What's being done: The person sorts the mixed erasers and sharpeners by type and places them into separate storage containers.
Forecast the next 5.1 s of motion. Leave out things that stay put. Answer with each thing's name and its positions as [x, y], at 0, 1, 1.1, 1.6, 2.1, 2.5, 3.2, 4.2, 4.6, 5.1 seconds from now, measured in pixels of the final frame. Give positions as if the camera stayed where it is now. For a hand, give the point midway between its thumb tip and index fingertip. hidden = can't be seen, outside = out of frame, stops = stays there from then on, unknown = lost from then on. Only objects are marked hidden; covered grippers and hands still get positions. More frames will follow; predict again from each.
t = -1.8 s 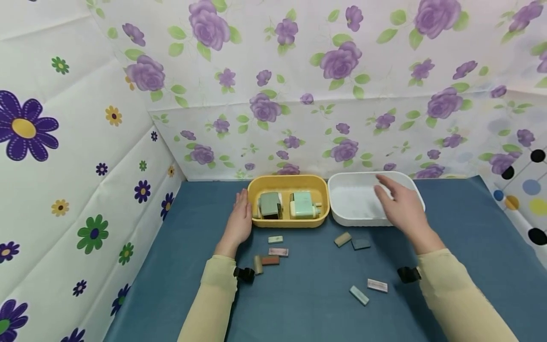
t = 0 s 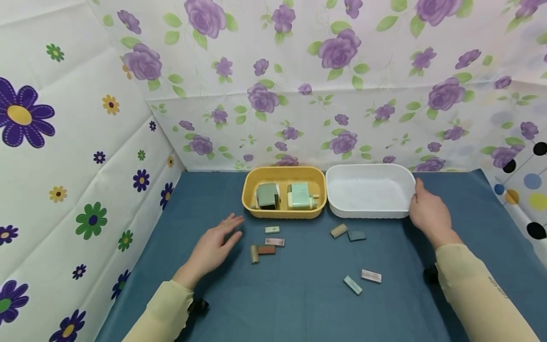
tan eraser: [255, 254] [255, 255] [255, 255] [254, 253] [253, 244] [255, 239] [262, 232] [283, 223] [303, 213] [324, 208]
left hand: [241, 225] [257, 251] [257, 251] [255, 250] [254, 240] [256, 236] [263, 229] [282, 219] [302, 210] [321, 206]

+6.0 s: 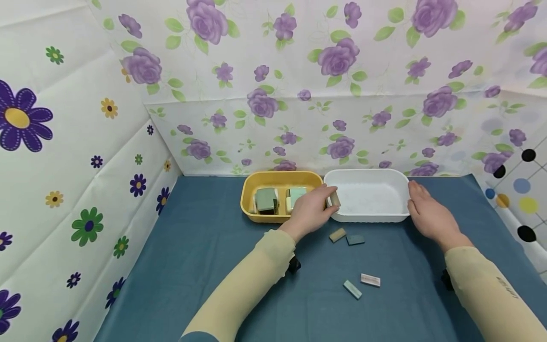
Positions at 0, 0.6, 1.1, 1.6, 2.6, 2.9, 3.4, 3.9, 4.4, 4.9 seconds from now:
left hand: [333, 198] [334, 197] [335, 206] [336, 206] [314, 214] [282, 226] [265, 246] [262, 252] stops

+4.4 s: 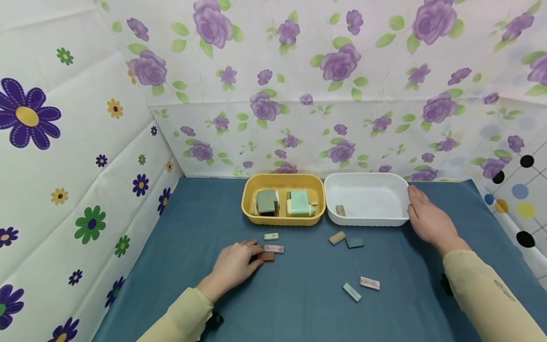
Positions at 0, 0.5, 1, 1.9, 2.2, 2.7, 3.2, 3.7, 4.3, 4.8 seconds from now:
reddish-brown eraser: [266, 256] [265, 255] [268, 249] [288, 241] [294, 241] [312, 229] [325, 223] [329, 217] [330, 212] [335, 206]
left hand: [261, 254] [260, 253] [265, 248] [284, 241] [290, 240] [308, 229] [319, 224] [323, 218] [324, 213] [330, 207]

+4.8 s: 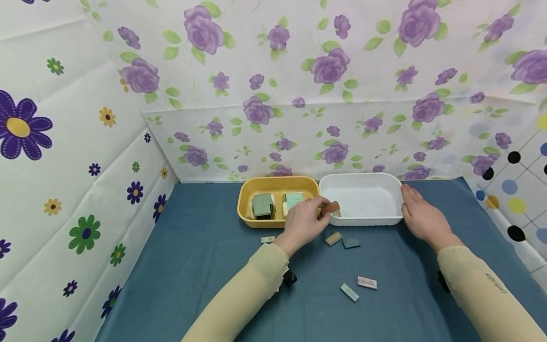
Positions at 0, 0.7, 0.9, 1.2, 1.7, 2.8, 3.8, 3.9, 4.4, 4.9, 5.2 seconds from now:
reddish-brown eraser: [330, 207] [341, 201] [343, 202] [346, 207] stops
left hand: [325, 208] [335, 201] [335, 202] [337, 205] [343, 207] [338, 201] [281, 231] [277, 235] [273, 248] [273, 251] [273, 256]

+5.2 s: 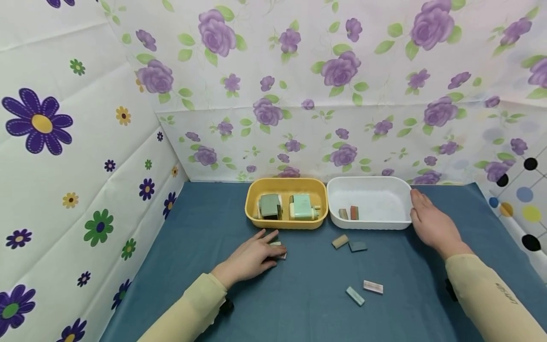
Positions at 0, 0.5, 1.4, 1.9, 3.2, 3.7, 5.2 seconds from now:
pink eraser: [281, 256] [280, 260] [283, 258] [288, 254] [305, 245] [313, 242] [331, 237]
left hand: [279, 256] [277, 257] [281, 254] [286, 252] [302, 243] [310, 240] [328, 235]

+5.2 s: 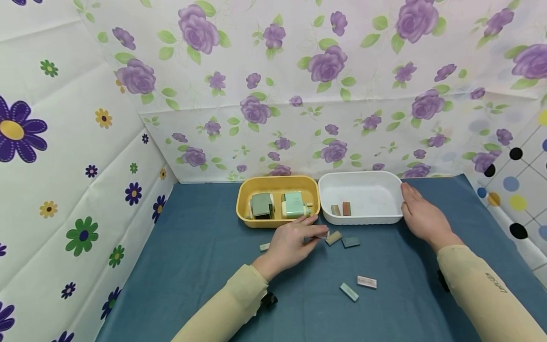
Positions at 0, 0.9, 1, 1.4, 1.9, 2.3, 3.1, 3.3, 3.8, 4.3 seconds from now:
pink eraser: [323, 235] [337, 226] [337, 223] [340, 218] [343, 209] [344, 207] [340, 206] [339, 203] hidden hidden
left hand: [320, 233] [333, 223] [334, 221] [336, 216] [339, 208] [341, 206] [337, 201] stops

